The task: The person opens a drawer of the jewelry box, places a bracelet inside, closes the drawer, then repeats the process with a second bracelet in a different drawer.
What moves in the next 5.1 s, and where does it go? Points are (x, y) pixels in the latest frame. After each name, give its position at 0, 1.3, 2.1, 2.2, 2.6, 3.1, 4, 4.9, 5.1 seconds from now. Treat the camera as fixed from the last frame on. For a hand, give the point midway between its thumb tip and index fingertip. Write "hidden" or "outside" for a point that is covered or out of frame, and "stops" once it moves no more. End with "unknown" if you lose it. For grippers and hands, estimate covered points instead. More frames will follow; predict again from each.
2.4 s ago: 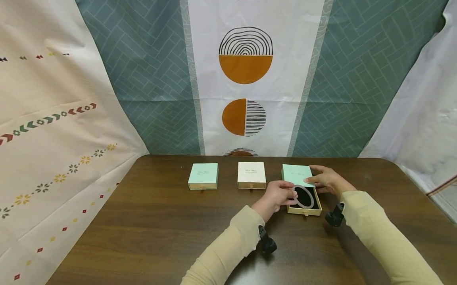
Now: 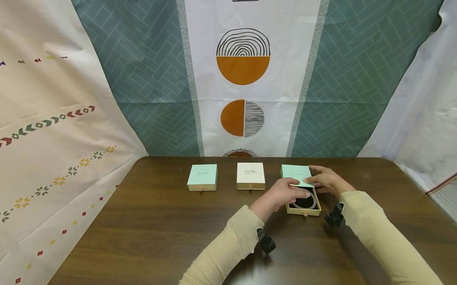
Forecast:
left hand: (304, 190) (310, 216) (311, 222) (310, 222) (309, 220) (309, 219) (308, 214) (307, 210) (306, 209)

